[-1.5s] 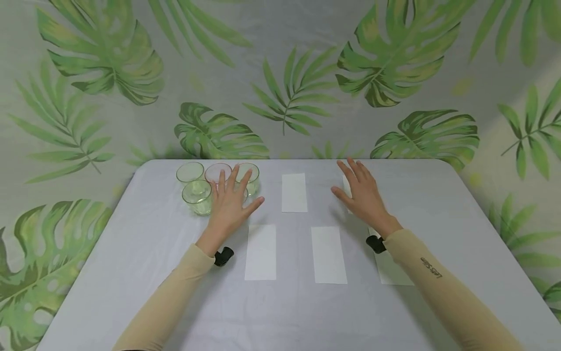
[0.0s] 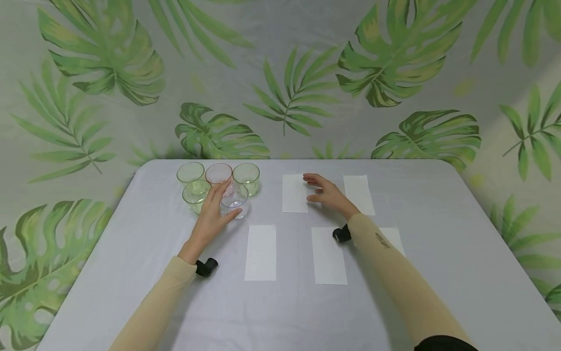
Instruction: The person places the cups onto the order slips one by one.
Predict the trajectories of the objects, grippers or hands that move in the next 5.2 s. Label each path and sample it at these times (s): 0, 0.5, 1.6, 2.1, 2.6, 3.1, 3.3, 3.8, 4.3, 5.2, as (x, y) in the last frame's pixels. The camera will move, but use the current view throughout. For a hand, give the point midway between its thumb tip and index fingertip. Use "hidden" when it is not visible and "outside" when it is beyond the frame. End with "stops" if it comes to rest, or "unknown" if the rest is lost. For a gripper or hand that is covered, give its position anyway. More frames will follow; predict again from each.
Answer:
clear glass cup: (235, 201) (235, 200) (256, 197) (272, 193) (285, 186) (293, 184) stops
left hand: (240, 195) (239, 195) (260, 194) (276, 190) (289, 181) (298, 179) (300, 178) (301, 179) (301, 178) (296, 177)

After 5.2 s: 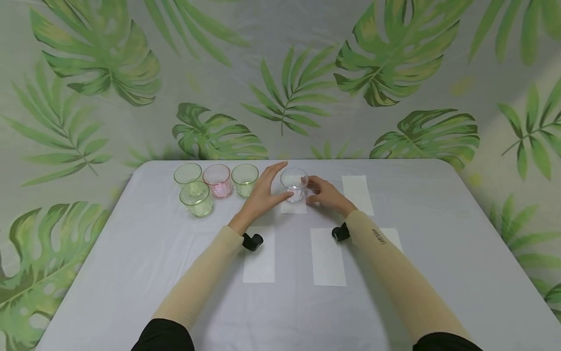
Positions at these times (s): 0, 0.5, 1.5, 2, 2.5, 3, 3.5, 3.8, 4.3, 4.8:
green glass cup: (245, 179) (245, 179) (245, 179) (246, 179) (247, 180) (250, 181) (254, 184) (261, 184) (291, 189) (327, 196)
left hand: (293, 178) (265, 172) (253, 172) (253, 173) (254, 173) (257, 174) (262, 178) (269, 179) (298, 184) (334, 191)
right hand: (309, 189) (326, 184) (370, 187) (369, 192) stops

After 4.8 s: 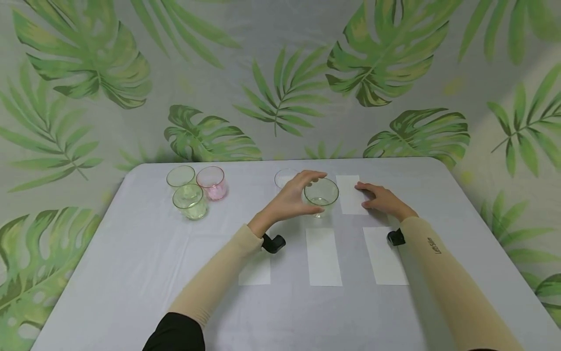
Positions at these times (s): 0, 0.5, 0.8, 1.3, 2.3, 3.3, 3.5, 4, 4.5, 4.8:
green glass cup: (321, 197) (345, 195) (350, 189) (351, 184) (358, 186) stops
left hand: (328, 192) (352, 190) (357, 183) (358, 177) (364, 179) (360, 182) (336, 181) (264, 177) (210, 184) (194, 191)
right hand: (361, 195) (363, 194) (364, 194) (365, 194) (361, 194) (364, 193) (366, 192) (377, 194) (388, 207) (392, 217)

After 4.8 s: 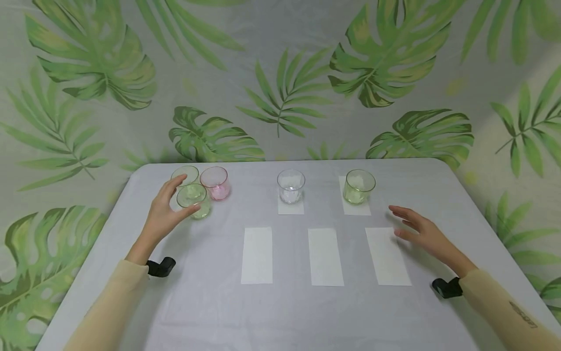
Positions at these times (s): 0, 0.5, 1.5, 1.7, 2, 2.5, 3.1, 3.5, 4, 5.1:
green glass cup: (194, 200) (194, 200) (195, 201) (195, 201) (194, 201) (201, 200) (239, 200) (265, 201) (295, 204) (359, 226)
left hand: (198, 191) (193, 197) (195, 197) (195, 197) (195, 198) (202, 197) (240, 197) (265, 199) (296, 201) (359, 224)
right hand: (394, 218) (395, 235) (392, 250) stops

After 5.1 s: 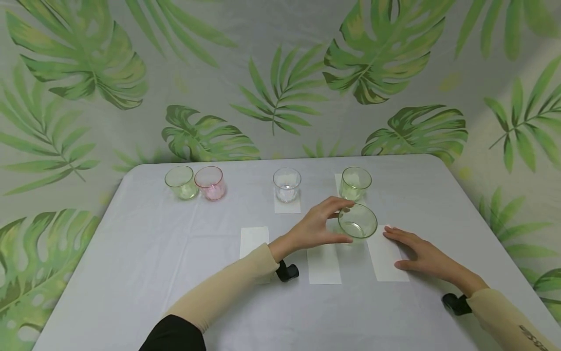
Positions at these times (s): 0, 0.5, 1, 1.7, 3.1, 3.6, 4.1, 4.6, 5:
green glass cup: (356, 224) (380, 234) (395, 243) stops
left hand: (356, 222) (380, 231) (394, 240) (398, 240) (369, 222) (328, 215) (272, 200) (227, 186) (217, 183)
right hand: (390, 247) (392, 246) (391, 247) (391, 247) (400, 236) (392, 232) (369, 228) (349, 233) (342, 236)

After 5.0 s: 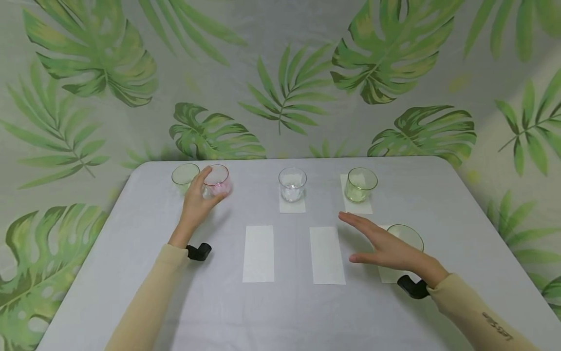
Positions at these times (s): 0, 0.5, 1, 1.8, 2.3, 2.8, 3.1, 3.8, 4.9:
pink glass cup: (217, 180) (217, 180) (219, 180) (220, 180) (220, 182) (223, 184) (228, 187) (250, 196) (303, 220)
left hand: (223, 181) (222, 178) (222, 175) (224, 175) (223, 177) (226, 179) (233, 182) (256, 192) (309, 216)
right hand: (347, 236) (338, 242) (338, 247) (337, 250) unknown

